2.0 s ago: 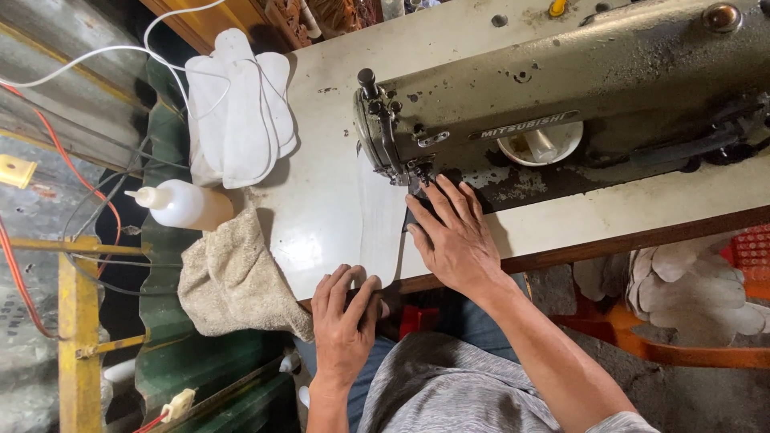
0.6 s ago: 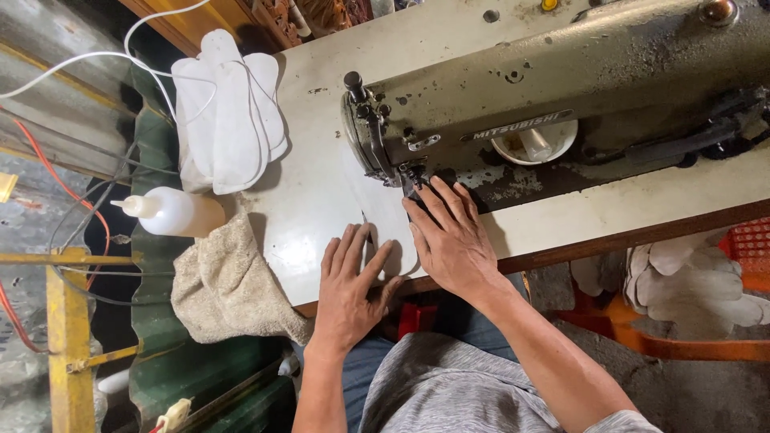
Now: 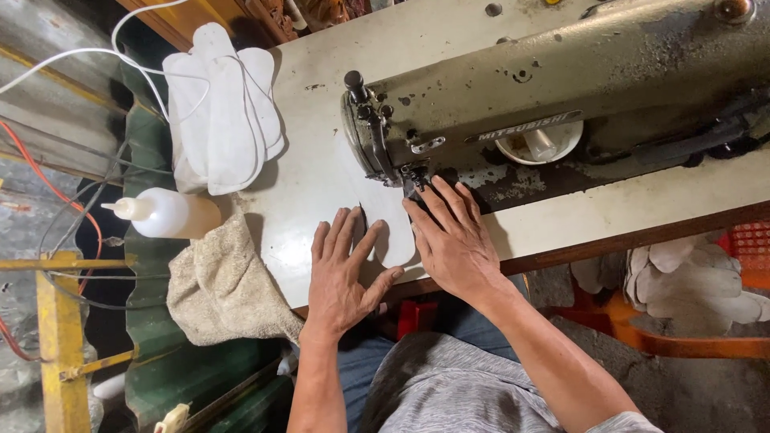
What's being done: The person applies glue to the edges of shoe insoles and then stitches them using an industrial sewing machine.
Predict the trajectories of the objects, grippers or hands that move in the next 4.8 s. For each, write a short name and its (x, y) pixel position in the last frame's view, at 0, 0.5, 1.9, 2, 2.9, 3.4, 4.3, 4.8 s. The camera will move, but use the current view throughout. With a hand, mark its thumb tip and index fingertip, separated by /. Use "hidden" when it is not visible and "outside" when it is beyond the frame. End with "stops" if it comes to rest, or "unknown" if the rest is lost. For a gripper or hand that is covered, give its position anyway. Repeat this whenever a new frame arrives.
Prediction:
white fabric insole: (378, 194) (375, 183) (369, 165) (368, 164) (364, 155) (358, 150) (343, 154) (328, 187)
left hand: (405, 268)/(382, 223) (398, 259)/(380, 222) (393, 236)/(381, 201) (392, 234)/(381, 198) (391, 216)/(377, 182) (390, 210)/(372, 179) (393, 214)/(371, 180) (395, 225)/(374, 189)
right hand: (415, 225)/(403, 203) (417, 227)/(403, 206) (417, 226)/(405, 207) (417, 226)/(405, 207) (395, 237)/(404, 201) stops

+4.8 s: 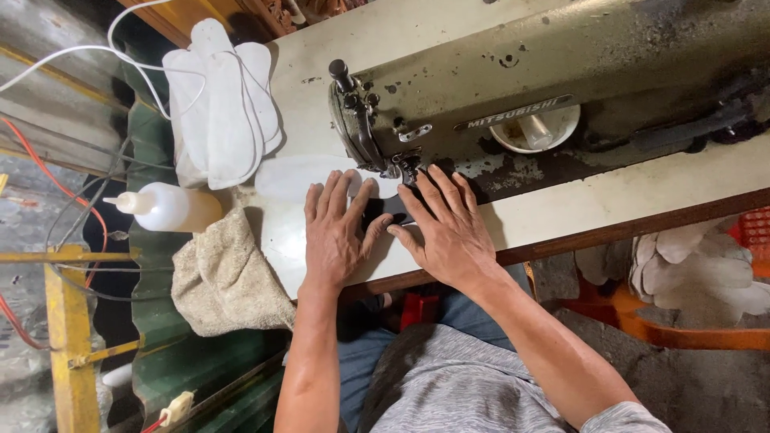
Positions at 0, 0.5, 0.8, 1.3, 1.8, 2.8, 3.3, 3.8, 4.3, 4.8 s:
white fabric insole: (325, 179) (345, 226) (363, 229) (389, 240) (392, 238) (394, 229) (386, 221) (381, 199) (381, 184) (371, 177)
white fabric insole: hidden hidden hidden hidden hidden hidden hidden (706, 243) (702, 260) (481, 335)
left hand: (392, 217)/(372, 181) (385, 223)/(371, 199) (389, 245)/(376, 213) (421, 313)/(394, 270) (416, 311)/(394, 268) (415, 301)/(398, 268) (385, 289)/(387, 266) (401, 265)/(401, 254) (388, 254)/(390, 243) (378, 241)/(380, 235)
right hand: (390, 231)/(400, 191) (398, 225)/(404, 190) (402, 222)/(404, 191) (410, 221)/(409, 194) (473, 302)/(480, 271) (677, 249)/(671, 238) (700, 248)/(686, 254) (710, 266)/(726, 279) (709, 287)/(722, 279) (537, 410)/(529, 386)

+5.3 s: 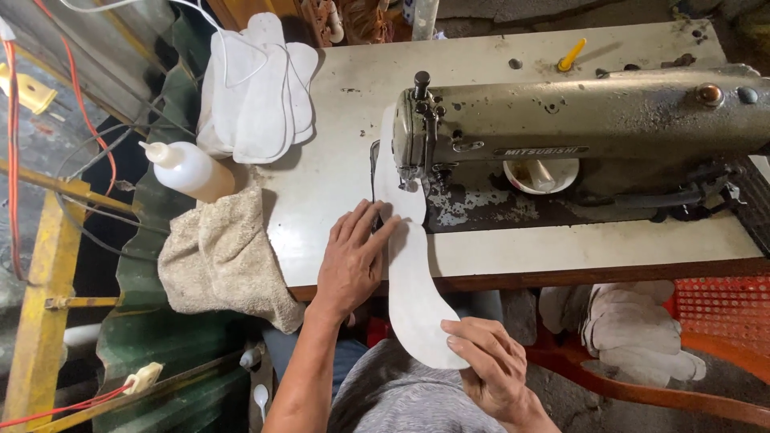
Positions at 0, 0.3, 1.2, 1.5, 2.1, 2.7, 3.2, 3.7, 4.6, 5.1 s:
white fabric insole: (395, 167) (392, 162) (393, 148) (393, 140) (389, 133) (386, 127) (367, 119) (365, 127) (332, 109) (280, 108)
white fabric insole: (416, 296) (418, 290) (426, 283) (421, 269) (419, 256) (410, 251) (404, 254) (408, 247) (405, 238) (408, 234)
left hand: (381, 244)/(397, 217) (390, 248)/(402, 224) (394, 222)/(396, 200) (396, 216)/(395, 193) (396, 206)/(396, 190) (392, 197)/(395, 185) (385, 186)/(381, 176) (375, 188)/(362, 174) (307, 138)/(299, 138) (391, 213)/(394, 190)
right hand: (464, 355)/(453, 338) (452, 344)/(456, 320) (436, 285)/(415, 269) (429, 273)/(412, 254) (427, 267)/(414, 241) (424, 263)/(410, 239) (436, 252)/(408, 235) (443, 258)/(410, 239) (439, 276)/(411, 237) (430, 278)/(414, 233)

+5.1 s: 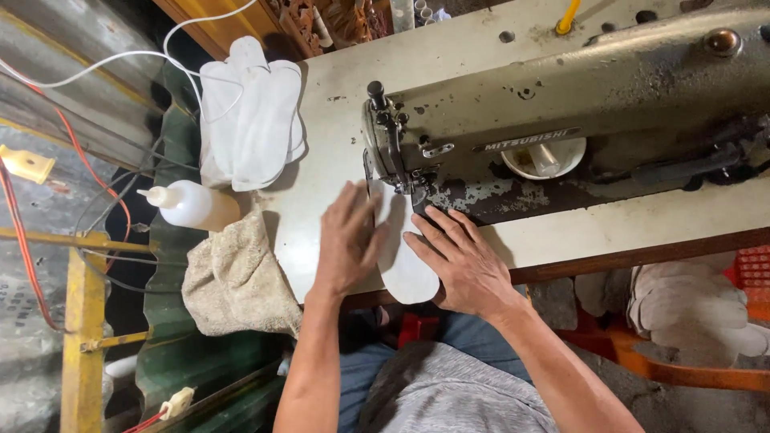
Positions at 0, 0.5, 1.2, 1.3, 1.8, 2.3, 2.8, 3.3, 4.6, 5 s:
white fabric insole: (401, 238) (400, 230) (396, 220) (396, 220) (394, 218) (410, 218) (400, 217) (397, 212) (388, 189) (384, 179)
left hand: (382, 219)/(382, 195) (398, 233)/(389, 201) (400, 234)/(388, 201) (398, 231)/(386, 200) (398, 230)/(386, 201) (404, 234)/(395, 203) (406, 243)/(395, 205) (403, 233)/(386, 202) (399, 231)/(386, 202) (393, 222)/(385, 194)
right hand: (430, 280)/(405, 237) (422, 282)/(403, 235) (397, 299)/(403, 234) (395, 301)/(402, 235) (422, 257)/(410, 233) (435, 256)/(428, 231) (428, 263)/(424, 228) (411, 261)/(421, 221) (402, 245)/(412, 210) (401, 247)/(412, 211)

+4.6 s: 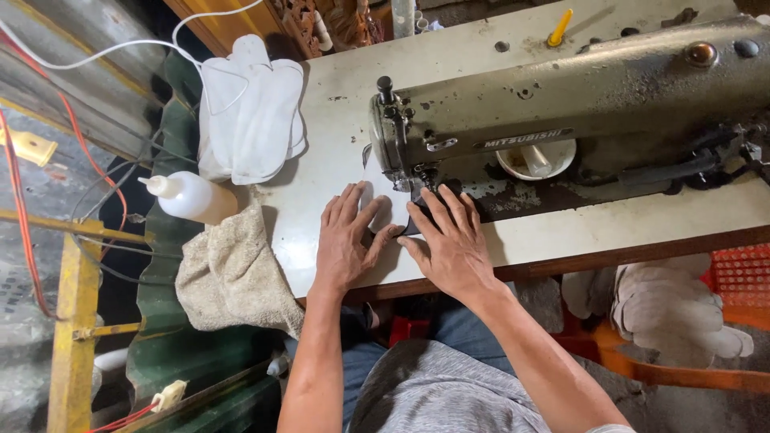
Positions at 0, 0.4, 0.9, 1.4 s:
white fabric insole: (386, 186) (383, 176) (384, 168) (379, 153)
left hand: (397, 228)/(384, 200) (390, 219)/(383, 192) (389, 210)/(387, 179) (391, 205)/(383, 177)

